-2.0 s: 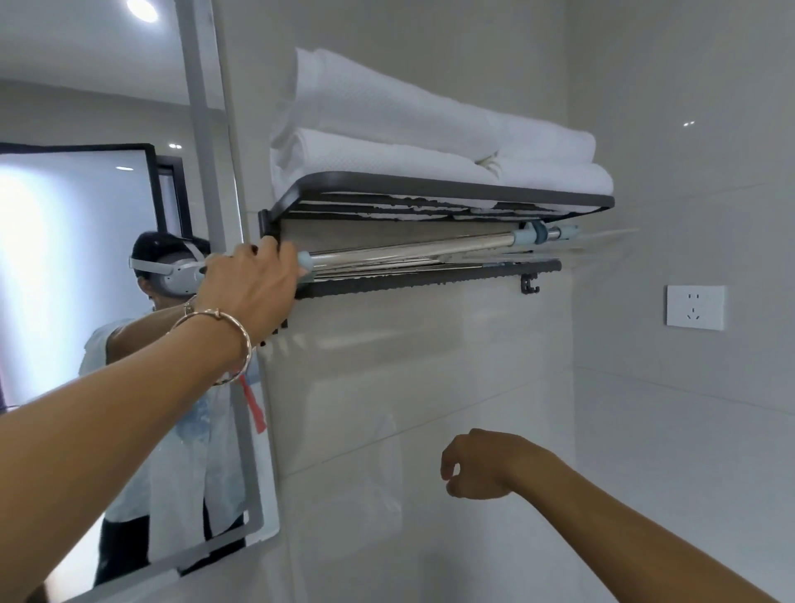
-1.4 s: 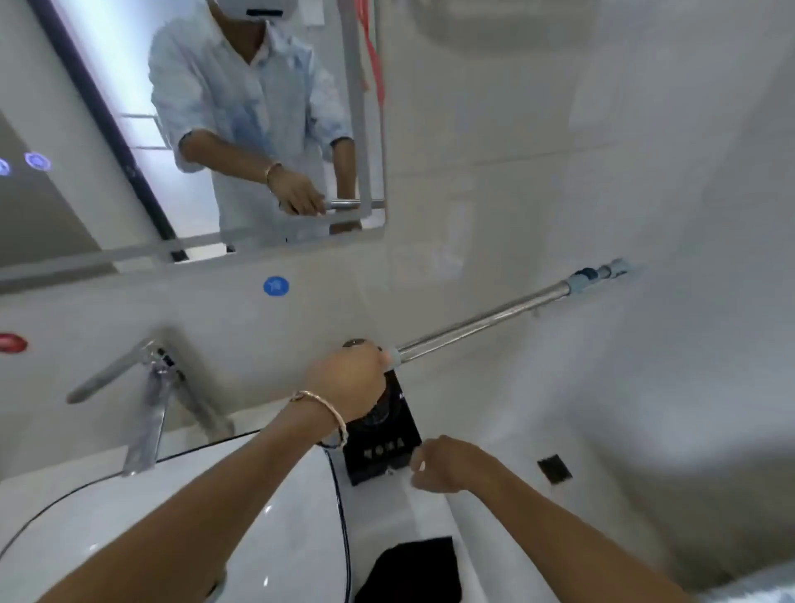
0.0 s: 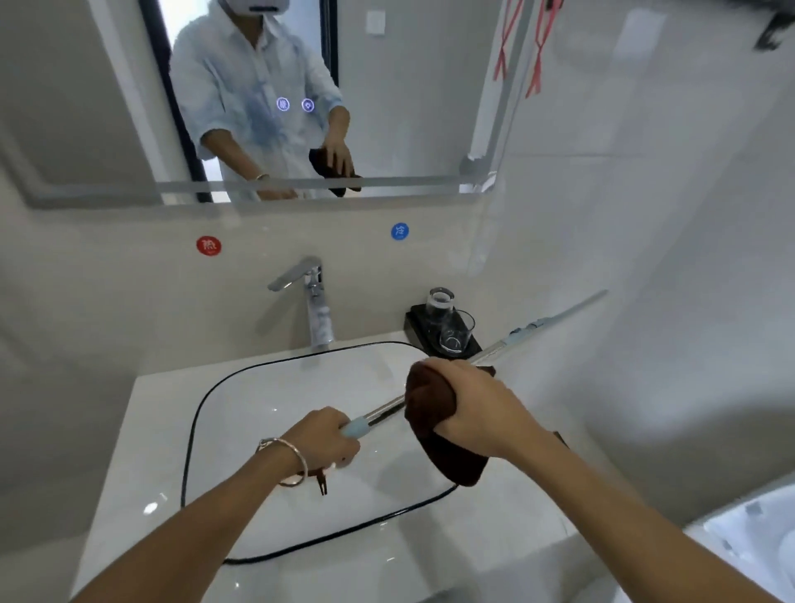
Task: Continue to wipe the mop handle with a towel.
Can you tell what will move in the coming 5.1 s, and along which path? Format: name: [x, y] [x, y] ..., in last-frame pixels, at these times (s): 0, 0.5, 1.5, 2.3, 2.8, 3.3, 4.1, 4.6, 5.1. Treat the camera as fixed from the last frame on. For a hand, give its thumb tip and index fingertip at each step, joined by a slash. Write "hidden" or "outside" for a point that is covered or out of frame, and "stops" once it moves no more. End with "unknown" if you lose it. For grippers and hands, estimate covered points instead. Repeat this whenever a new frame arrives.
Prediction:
steel mop handle with light blue grip and squeegee blade: [441, 379] [386, 457] [365, 463] [358, 459] [363, 458] [379, 445] [358, 454] stops
dark brown towel: [443, 420] [311, 489] [262, 523] [241, 511] [242, 505] [276, 498] [244, 501] [242, 501] [234, 504]
left hand: [355, 447]/[346, 450] [233, 537]/[245, 532] [191, 531]/[195, 529] [186, 533]/[196, 509] [184, 557]/[188, 528] [211, 515]/[203, 530] [100, 523]/[126, 487] [134, 532]/[154, 485] [165, 590]/[165, 551]
right hand: [423, 417]/[415, 368] [298, 519]/[282, 470] [220, 525]/[212, 496] [205, 551]/[211, 490] [205, 541]/[215, 482] [243, 542]/[243, 482] [209, 529]/[211, 476] [202, 527]/[209, 477] [198, 560]/[209, 494]

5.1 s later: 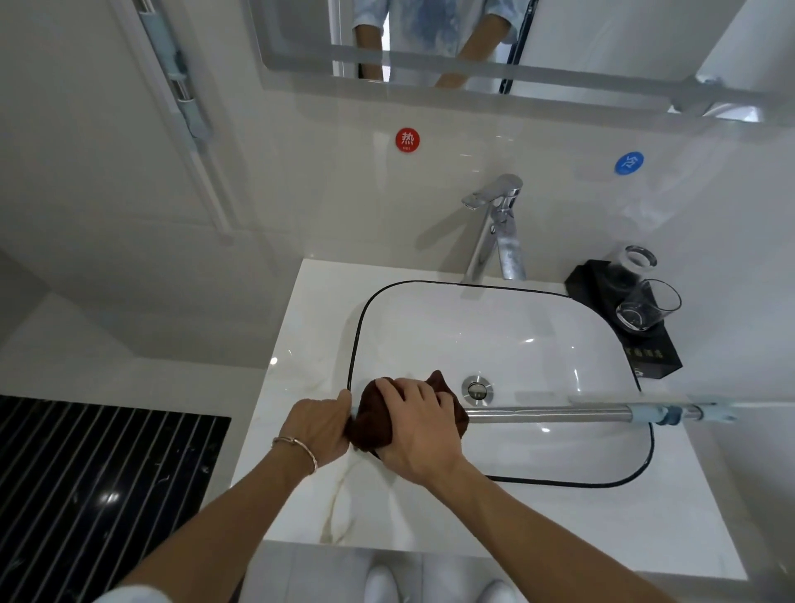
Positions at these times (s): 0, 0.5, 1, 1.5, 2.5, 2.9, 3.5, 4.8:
steel mop handle with light blue grip and squeegee blade: [528, 414] [528, 415] [527, 426] [547, 426] [550, 422] [541, 420] [546, 419] [561, 422]
dark brown towel: [400, 413] [401, 413] [408, 419] [424, 426] [423, 420] [419, 420] [421, 419] [433, 411]
left hand: [329, 456]/[334, 426] [358, 424]/[340, 422] [321, 460]/[334, 431] [394, 475]/[403, 359] [384, 425]/[400, 392] [375, 422]/[394, 388] [380, 420]/[397, 388] [400, 442]/[390, 363]
right hand: [365, 449]/[379, 394] [367, 431]/[379, 383] [369, 433]/[388, 388] [388, 462]/[396, 387] [577, 417]/[567, 407] [662, 394]/[642, 377] [780, 347]/[761, 329] [418, 446]/[412, 384]

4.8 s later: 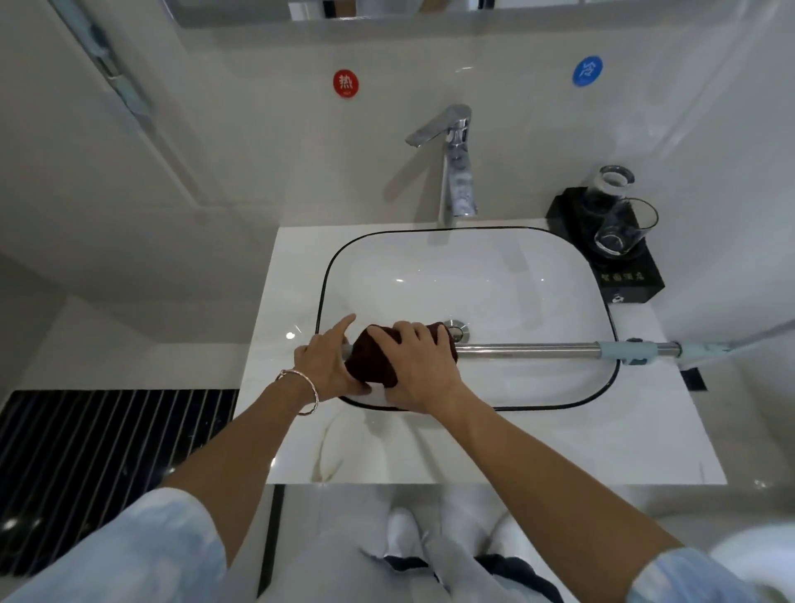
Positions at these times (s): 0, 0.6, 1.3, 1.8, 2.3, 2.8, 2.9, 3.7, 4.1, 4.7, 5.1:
steel mop handle with light blue grip and squeegee blade: [522, 351] [500, 343] [503, 346] [494, 345] [496, 343] [494, 341] [490, 341] [498, 341] [497, 341] [499, 339] [511, 342]
dark brown towel: [395, 353] [629, 333] [414, 350] [590, 353] [592, 352] [589, 353] [559, 353] [645, 346] [519, 348] [594, 349] [455, 355]
left hand: [369, 386]/[355, 315] [349, 346]/[342, 343] [344, 349]/[341, 344] [350, 348]/[341, 343] [366, 355]/[357, 329] [361, 350]/[363, 336] [362, 353]/[366, 335] [349, 369]/[363, 337] [350, 367]/[364, 337] [348, 359]/[374, 336] [376, 367]/[396, 345]
right hand: [383, 386]/[373, 330] [614, 340]/[625, 287] [399, 370]/[391, 324] [574, 376]/[566, 323] [570, 364]/[566, 317] [565, 362]/[564, 319] [538, 363]/[537, 317] [619, 341]/[626, 302] [492, 375]/[486, 326] [570, 366]/[568, 319] [438, 380]/[425, 336]

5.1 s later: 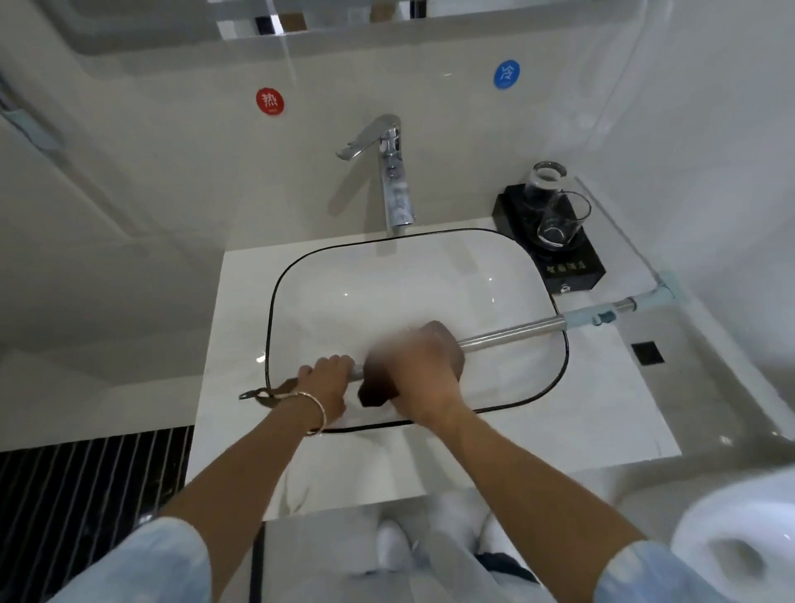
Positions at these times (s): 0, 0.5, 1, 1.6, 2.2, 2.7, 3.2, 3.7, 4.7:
steel mop handle with light blue grip and squeegee blade: [466, 344] [447, 340] [454, 343] [460, 353] [455, 355] [455, 357] [466, 366] [451, 365] [454, 355]
dark brown towel: [410, 364] [450, 352] [594, 335] [437, 368] [468, 361] [589, 355] [402, 394] [497, 376] [456, 368]
left hand: [333, 387]/[352, 361] [325, 368]/[322, 355] [330, 371]/[338, 345] [317, 373]/[326, 363] [327, 374]/[316, 368] [304, 416]/[309, 398] [305, 426]/[307, 416] [319, 391]/[324, 381] [320, 385]/[322, 378]
right hand: [396, 392]/[378, 349] [434, 366]/[419, 323] [575, 332]/[568, 300] [409, 372]/[401, 339] [444, 375]/[437, 335] [564, 347]/[557, 321] [370, 392]/[355, 368] [469, 384]/[457, 344] [422, 402]/[414, 353]

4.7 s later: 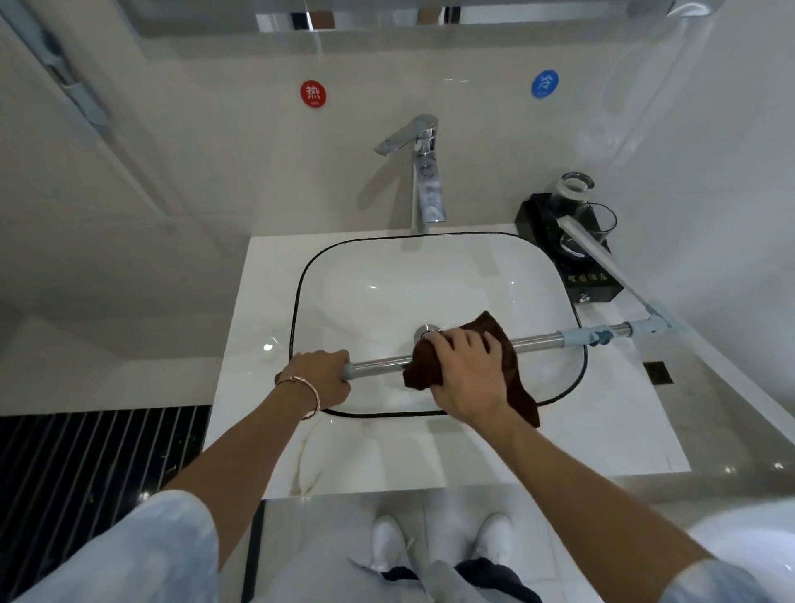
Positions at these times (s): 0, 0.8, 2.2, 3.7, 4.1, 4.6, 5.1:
steel mop handle with light blue grip and squeegee blade: [472, 353] [469, 357] [400, 353] [409, 364] [411, 326] [422, 325] [378, 348]
dark brown towel: [475, 366] [544, 362] [511, 270] [562, 320] [618, 265] [627, 266] [558, 248]
left hand: [340, 373]/[342, 366] [352, 378]/[342, 356] [405, 354]/[393, 348] [431, 365]/[418, 356] [436, 327]/[420, 323] [435, 328]/[419, 328] [394, 354]/[381, 349]
right hand: [439, 396]/[434, 348] [517, 363]/[516, 330] [502, 315]/[473, 270] [544, 350]/[525, 305] [585, 294]/[568, 258] [592, 294]/[573, 259] [525, 286]/[504, 259]

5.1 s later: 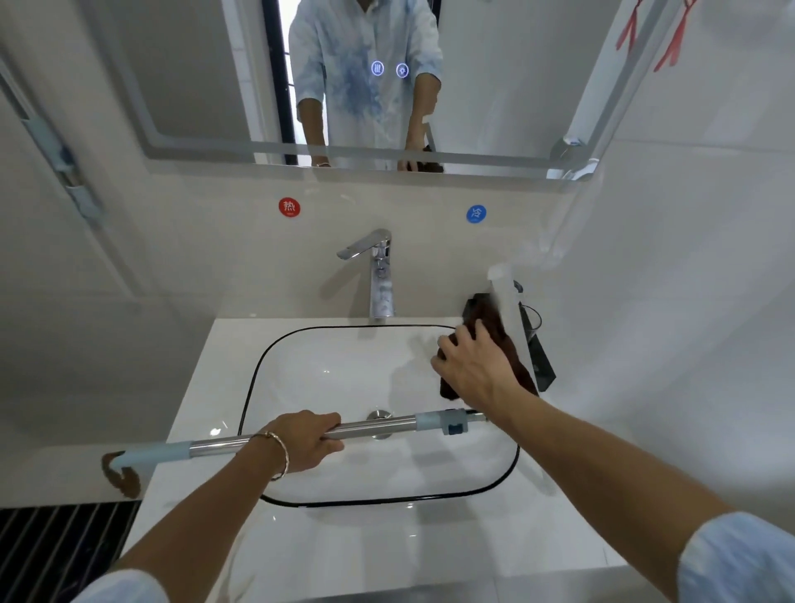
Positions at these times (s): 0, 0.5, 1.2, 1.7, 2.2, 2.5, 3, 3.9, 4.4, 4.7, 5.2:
steel mop handle with light blue grip and squeegee blade: [325, 433] [311, 436] [303, 449] [297, 461] [296, 463] [294, 463] [294, 467] [296, 466] [301, 465] stops
dark brown towel: [484, 344] [383, 272] [376, 405] [378, 392] [410, 432] [405, 428] [396, 433] [387, 440] [399, 437] [337, 444] [432, 428]
left hand: [341, 439]/[329, 433] [320, 442]/[307, 440] [322, 461]/[301, 455] [318, 464]/[298, 469] [321, 464]/[302, 472] [322, 460]/[297, 470] [320, 463]/[303, 459] [309, 457]/[303, 452] stops
right hand: [458, 376]/[442, 352] [370, 277]/[353, 220] [391, 406]/[397, 361] [388, 381]/[409, 333] [384, 474]/[416, 392] [388, 454]/[406, 391] [391, 457]/[400, 398] [384, 463]/[390, 404] [402, 461]/[400, 404] [334, 480]/[338, 414] [422, 458]/[437, 392]

